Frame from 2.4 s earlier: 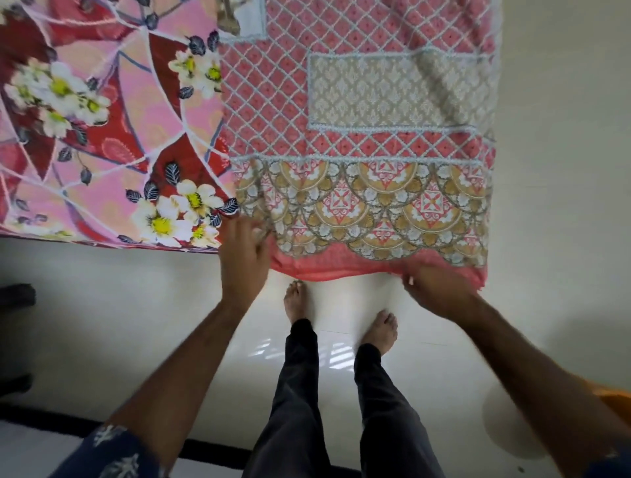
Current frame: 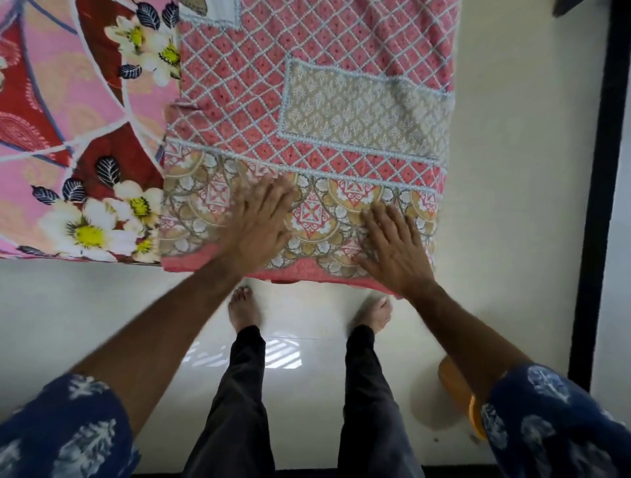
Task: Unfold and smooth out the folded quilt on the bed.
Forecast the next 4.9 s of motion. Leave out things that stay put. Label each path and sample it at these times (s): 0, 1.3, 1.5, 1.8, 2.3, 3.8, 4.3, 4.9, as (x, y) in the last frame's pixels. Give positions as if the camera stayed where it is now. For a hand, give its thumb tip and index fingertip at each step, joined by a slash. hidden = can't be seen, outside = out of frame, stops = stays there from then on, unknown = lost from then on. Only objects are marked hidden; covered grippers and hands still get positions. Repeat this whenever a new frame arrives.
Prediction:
pink patchwork quilt: (315, 99) (315, 99) (315, 99) (315, 99) (290, 102) (310, 140) (326, 90) (322, 83)
left hand: (295, 216)/(288, 167) (440, 98)/(399, 87) (446, 62)/(403, 53) (427, 13)/(387, 9) outside outside outside outside
right hand: (357, 255)/(371, 214) (529, 59)/(512, 26) outside outside outside outside outside outside

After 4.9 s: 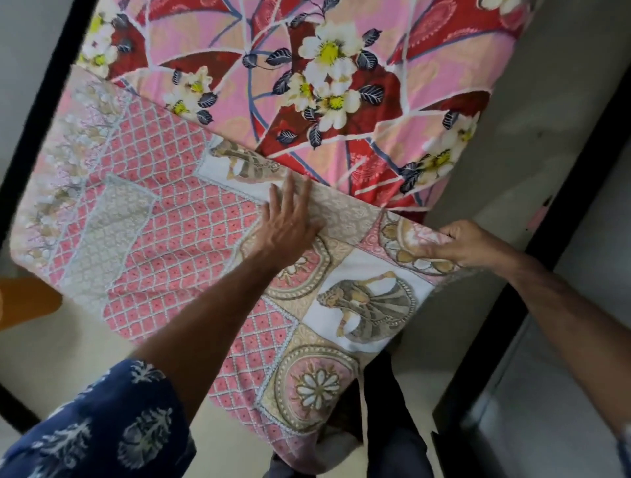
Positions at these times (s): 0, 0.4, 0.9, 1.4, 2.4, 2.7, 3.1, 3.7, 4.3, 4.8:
pink patchwork quilt: (212, 246) (208, 235) (217, 254) (218, 273) (215, 241) (209, 256) (210, 245) (209, 248) (205, 259) (204, 253)
left hand: (323, 217)/(305, 177) (313, 198)/(313, 173) (309, 174)/(306, 164) (313, 170)/(307, 161) (326, 411)/(311, 381) (318, 399)/(323, 383) (323, 407)/(328, 396) (260, 415)/(262, 392) (260, 442)/(266, 447) (263, 437)/(277, 420)
right hand: (414, 254)/(433, 260) (430, 245)/(441, 252) (452, 246)/(433, 244) (424, 242)/(427, 246) (342, 354)/(341, 349) (349, 370)/(365, 377) (351, 369)/(357, 372) (284, 456)/(310, 448) (299, 465)/(313, 467) outside/(315, 465)

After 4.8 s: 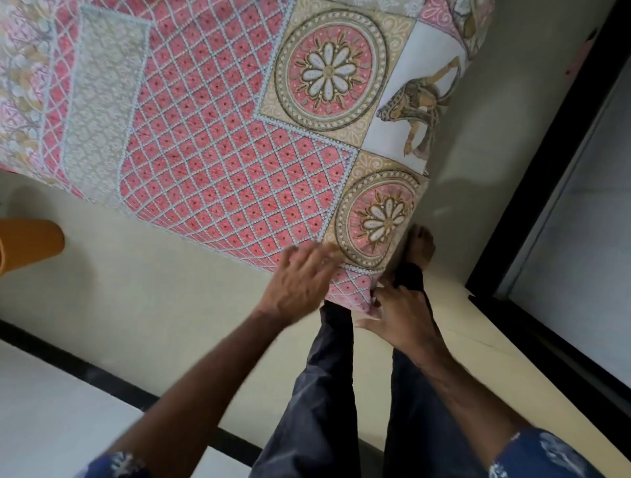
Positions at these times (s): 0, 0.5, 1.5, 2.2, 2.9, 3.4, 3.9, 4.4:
pink patchwork quilt: (217, 113) (220, 112) (218, 106) (218, 106) (219, 92) (193, 89) (202, 98) (202, 98)
left hand: (324, 275)/(337, 255) (358, 256)/(378, 216) (291, 168)/(260, 117) (164, 71)/(160, 28) (151, 35)/outside (149, 33)/outside (62, 3)/outside outside
right hand: (355, 325)/(375, 307) (378, 308)/(385, 307) (366, 58)/outside (199, 57)/(173, 9) outside outside outside outside

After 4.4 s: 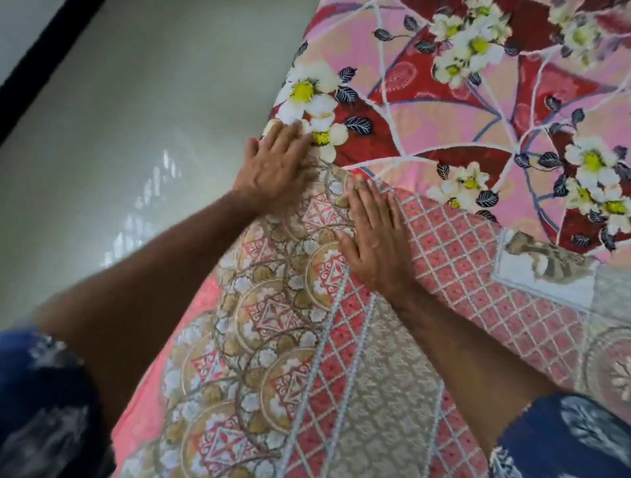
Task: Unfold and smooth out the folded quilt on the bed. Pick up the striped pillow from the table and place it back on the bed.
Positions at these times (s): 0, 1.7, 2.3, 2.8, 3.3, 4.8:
left hand: (314, 169)/(308, 136) (325, 343)/(341, 302) outside/(436, 433) outside/(326, 420) outside unknown
right hand: (341, 227)/(356, 185) outside/(274, 460) outside/(474, 469) outside outside unknown

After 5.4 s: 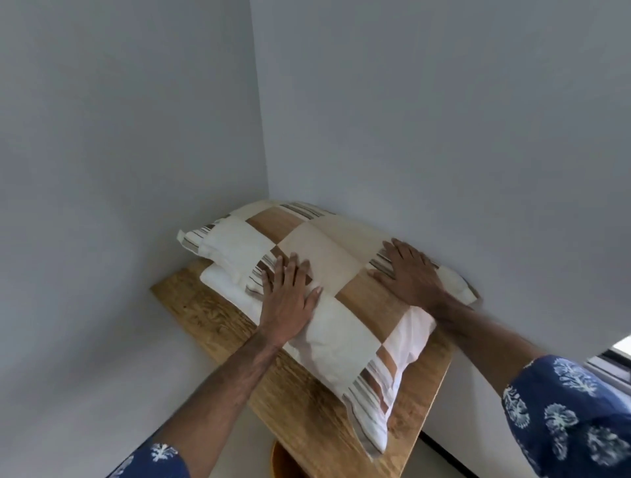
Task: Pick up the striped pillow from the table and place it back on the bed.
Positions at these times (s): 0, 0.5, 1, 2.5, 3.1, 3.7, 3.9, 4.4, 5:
left hand: (318, 285)/(304, 261) (308, 304)/(294, 286) (279, 283)/(255, 281) unknown
right hand: (371, 269)/(385, 242) (337, 233)/(349, 224) (338, 227)/(337, 202) unknown

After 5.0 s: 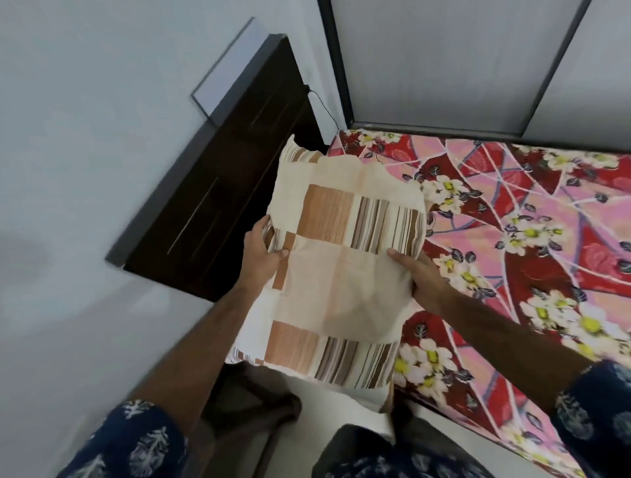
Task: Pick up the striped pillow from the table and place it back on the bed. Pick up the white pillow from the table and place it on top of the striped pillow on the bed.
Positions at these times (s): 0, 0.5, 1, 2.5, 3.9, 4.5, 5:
beige and brown striped pillow: (332, 278) (290, 197) (295, 207) (349, 291) hidden hidden hidden
left hand: (288, 252)/(270, 217) (271, 184)/(269, 161) (302, 212)/(296, 195) outside unknown
right hand: (386, 251)/(390, 246) (329, 202)/(346, 193) (318, 208)/(343, 203) outside unknown

